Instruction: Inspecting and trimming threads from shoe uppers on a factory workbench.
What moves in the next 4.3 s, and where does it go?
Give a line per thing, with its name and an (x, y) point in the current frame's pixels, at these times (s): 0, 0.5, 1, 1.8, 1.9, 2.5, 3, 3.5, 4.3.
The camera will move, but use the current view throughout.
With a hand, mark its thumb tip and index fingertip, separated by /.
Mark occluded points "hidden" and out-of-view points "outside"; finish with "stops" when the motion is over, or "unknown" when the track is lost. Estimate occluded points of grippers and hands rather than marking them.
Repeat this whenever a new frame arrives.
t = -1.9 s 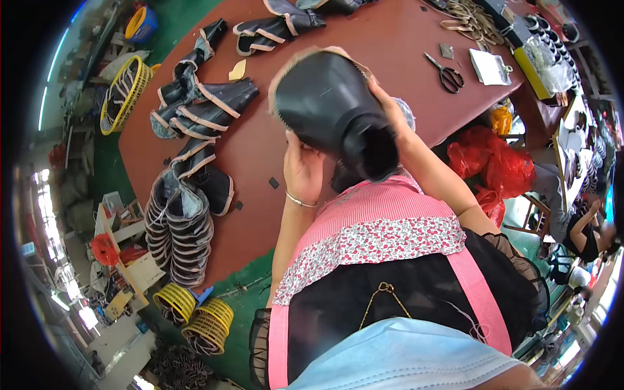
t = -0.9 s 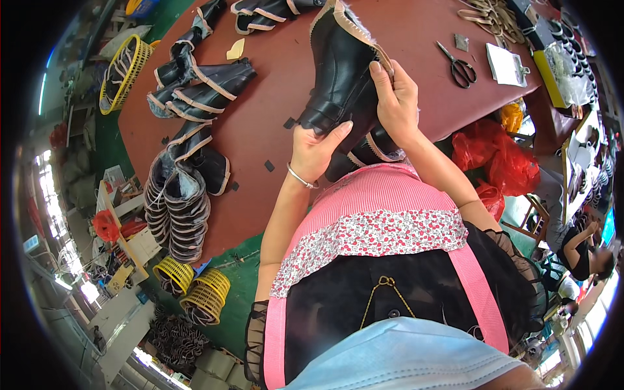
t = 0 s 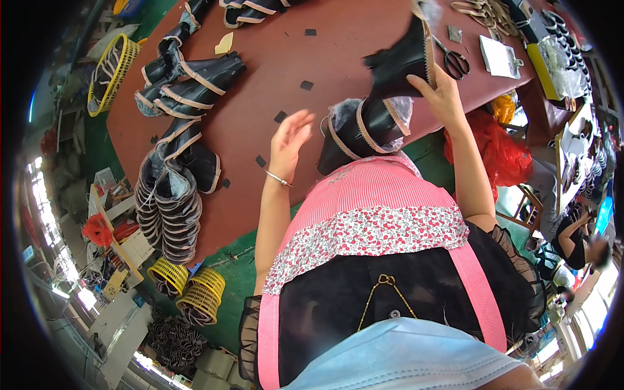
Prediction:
black fur-lined boot upper: (405, 60) (370, 108) (374, 104) stops
black fur-lined boot upper: (203, 169) (203, 169) (195, 169) (255, 177) (271, 165) (292, 93) (286, 90) (282, 71) (282, 71)
black fur-lined boot upper: (193, 91) (193, 91) (193, 91) (193, 91) (193, 91) (193, 91) (197, 85) (208, 105) (291, 134)
black fur-lined boot upper: (170, 101) (170, 101) (170, 101) (170, 101) (170, 101) (170, 101) (168, 95) (142, 125) (329, 84)
black fur-lined boot upper: (219, 71) (219, 71) (219, 71) (219, 71) (219, 71) (219, 71) (219, 71) (218, 41) (226, 47)
left hand: (308, 129)/(306, 113) (295, 151)/(295, 156) (201, 176)/(215, 164) (217, 165)/(231, 143) (226, 154)/(241, 143) (264, 113)/(250, 112) (197, 81)/(191, 91) (192, 143)/(188, 113) (261, 118)/(272, 116)
right hand: (411, 80)/(419, 75) (370, 118)/(372, 114) (394, 103)/(402, 90) (318, 114)/(300, 116) (326, 114)/(308, 109) (292, 105)/(295, 91) (309, 107)/(310, 96) (275, 78)/(261, 99) (315, 96)/(310, 91)

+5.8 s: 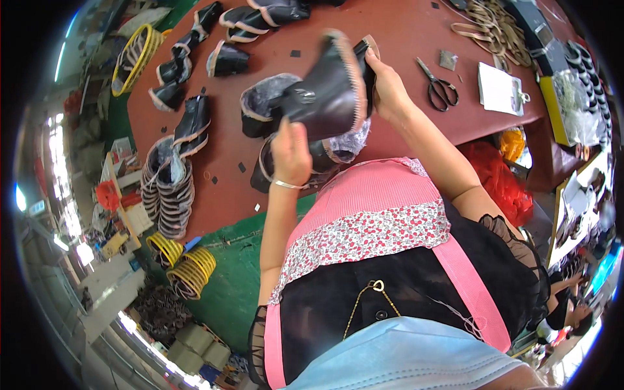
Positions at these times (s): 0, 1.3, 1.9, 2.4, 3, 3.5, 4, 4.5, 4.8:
black fur-lined boot upper: (263, 105) (254, 116) stops
black fur-lined boot upper: (325, 96) (262, 108) (269, 106) stops
black fur-lined boot upper: (367, 68) (292, 85) stops
black fur-lined boot upper: (194, 117) (194, 117) (196, 116) (251, 139) (296, 94) (240, 80) (261, 88) (323, 62) (323, 65)
black fur-lined boot upper: (193, 143) (193, 143) (182, 145) (181, 123) (339, 77) (375, 86) (395, 77) (389, 85) (396, 92)
left hand: (296, 124)/(299, 115) (247, 124)/(249, 124) (186, 126)/(194, 136) (198, 149)/(196, 128) (232, 151)/(242, 149) (197, 145)/(201, 123) (250, 128)/(246, 115) (340, 89)/(335, 77) (393, 144)/(395, 101)
right hand: (370, 50)/(351, 58) (268, 93)/(284, 85) (311, 86)/(320, 84) (267, 89)/(258, 94) (326, 86)/(323, 84) (456, 59)/(408, 42) (473, 56)/(426, 39) (426, 85)/(417, 79) (435, 77)/(445, 78)

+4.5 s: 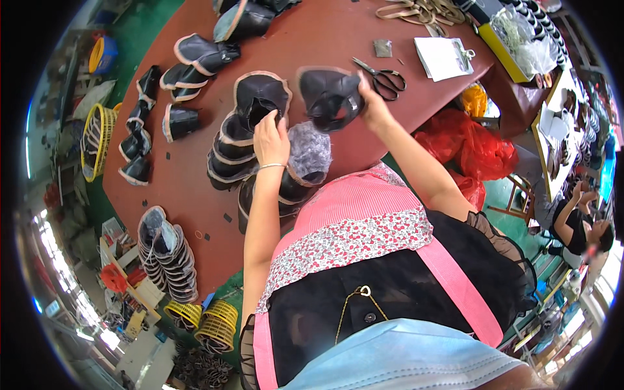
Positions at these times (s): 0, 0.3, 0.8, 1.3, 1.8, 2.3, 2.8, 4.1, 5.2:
black fur-lined boot upper: (180, 123) (180, 123) (180, 123) (180, 123) (180, 123) (180, 123) (180, 123) (180, 123) (208, 104)
black fur-lined boot upper: (261, 99) (262, 102) (262, 102) (262, 102) (262, 102) (262, 102) (262, 102) (288, 72) (234, 107)
black fur-lined boot upper: (330, 97) (338, 102) (336, 105) (335, 98) (340, 101) (341, 103) (334, 90) (256, 104) (231, 138)
small gray cleaning block: (383, 48) (383, 48) (325, 108) (325, 82) (365, 95) (364, 99) (381, 67) stops
left hand: (285, 121)/(276, 111) (354, 150)/(340, 111) (361, 149)/(347, 107) (363, 143)/(346, 102) (361, 143)/(348, 107) (359, 143)/(346, 108) (348, 126)/(349, 119) (209, 129)/(201, 128) (190, 116)/(195, 118)
right hand: (363, 82)/(354, 79) (371, 70)/(381, 66) (332, 115)/(331, 108) (324, 88)/(329, 81) (367, 106)/(372, 98) (367, 107)/(368, 100) (361, 82)/(368, 83) (278, 115)/(286, 109) (271, 100)/(273, 92)

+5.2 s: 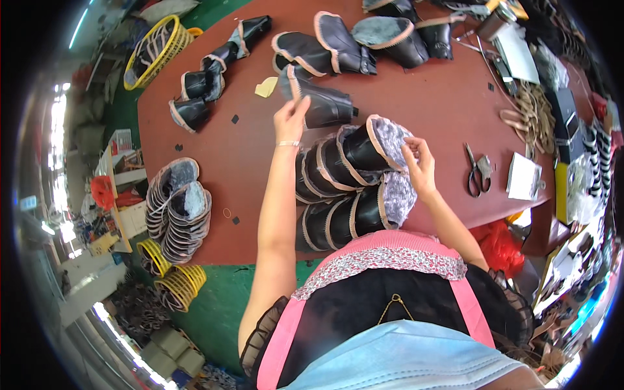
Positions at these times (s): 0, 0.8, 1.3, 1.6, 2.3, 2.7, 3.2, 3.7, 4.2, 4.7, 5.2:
black fur-lined boot upper: (318, 101) (387, 184) (422, 194) (417, 191) (429, 229) (422, 233) (420, 238) (420, 234) (393, 206) (432, 202) (390, 211)
black fur-lined boot upper: (376, 144) (435, 222) stops
black-handled scissors: (475, 172) (475, 172) (475, 172) (475, 172) (467, 163) (463, 173) (452, 214) (449, 211) (458, 183) (462, 191) (462, 191)
left hand: (296, 105)/(297, 107) (383, 221)/(368, 177) (405, 200)/(398, 192) (404, 200)/(400, 196) (394, 204)/(404, 202) (399, 209)/(401, 202) (404, 208)/(405, 201) (403, 203)/(403, 196) (355, 195)/(376, 189) (396, 217)/(394, 210) (297, 228)/(283, 227)
right hand: (396, 149)/(396, 138) (416, 155)/(384, 154) (448, 171)/(418, 160) (443, 172)/(428, 167) (467, 176)/(475, 169) (453, 186)/(450, 179) (460, 218)/(467, 200) (455, 216)/(464, 201) (453, 193)/(463, 184) (423, 218)/(424, 212) (377, 205)/(374, 203)

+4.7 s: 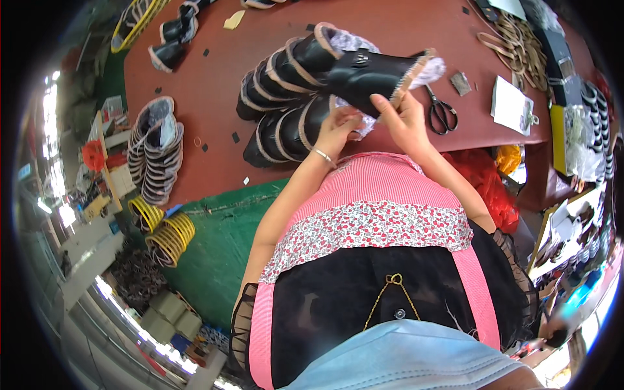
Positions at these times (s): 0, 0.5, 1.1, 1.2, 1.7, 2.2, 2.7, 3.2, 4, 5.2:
black fur-lined boot upper: (380, 80) (350, 112) (365, 113) (365, 113) (365, 113) (365, 113) (365, 113) (365, 113) hidden hidden
black fur-lined boot upper: (166, 57) (166, 57) (158, 57) (163, 52) (136, 52) (192, 32) (158, 23) (174, 76) (465, 36) (480, 61)
black fur-lined boot upper: (173, 31) (173, 31) (173, 31) (173, 31) (173, 31) (225, 17) (189, 72) (222, 100) (399, 97) (389, 103)
black fur-lined boot upper: (194, 8) (194, 8) (194, 8) (194, 8) (194, 8) outside (231, 7) stops
left hand: (353, 114)/(352, 109) (261, 139)/(250, 143) (185, 52)/(166, 54) (181, 45)/(162, 48) (160, 35)/(157, 36) (240, 22)/(231, 16) (175, 123)/(183, 73) (200, 123)/(233, 87) (321, 137)/(350, 117) (368, 104)/(357, 98)
right hand: (373, 101)/(378, 100) (338, 108)/(336, 109) (382, 115)/(389, 111) (395, 125)/(400, 122) (413, 153)/(412, 160) (407, 140)/(414, 145) (246, 56)/(239, 65) (298, 40)/(279, 43) (464, 61)/(473, 41) (522, 72)/(514, 54)

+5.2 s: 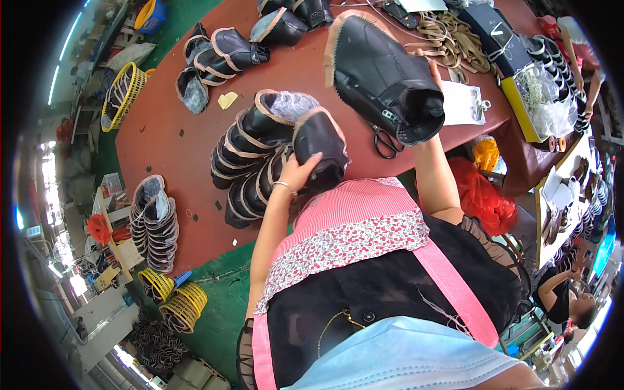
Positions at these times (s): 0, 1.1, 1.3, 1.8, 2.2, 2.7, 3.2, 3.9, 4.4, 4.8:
black fur-lined boot upper: (382, 78) (290, 135) (290, 139) (284, 142) (289, 140) (291, 144) (304, 153) stops
black fur-lined boot upper: (320, 148) (322, 121) stops
black-handled scissors: (384, 141) (378, 115) (336, 121) (319, 134) (332, 128) (378, 125) (387, 128) stops
small gray cleaning block: (399, 103) (399, 103) (399, 103) (399, 103) (399, 103) (399, 103) (399, 103) (323, 115) (279, 101) (276, 131)
left hand: (311, 153)/(303, 150) (241, 116)/(261, 101) (246, 118)/(260, 104) (243, 127)/(253, 112) (241, 126)/(252, 110) (253, 132)/(269, 117) (289, 133)/(279, 106) (260, 112)/(277, 113) (256, 123)/(274, 116) (257, 118)/(277, 109)
right hand: (435, 67)/(420, 53) (380, 136)/(379, 126) (355, 135)/(353, 109) (340, 149)/(338, 120) (348, 143)/(348, 119) (373, 130)/(382, 111) (294, 111)/(291, 100) (319, 126)/(323, 119) (272, 115)/(287, 110) (271, 120)/(290, 117)

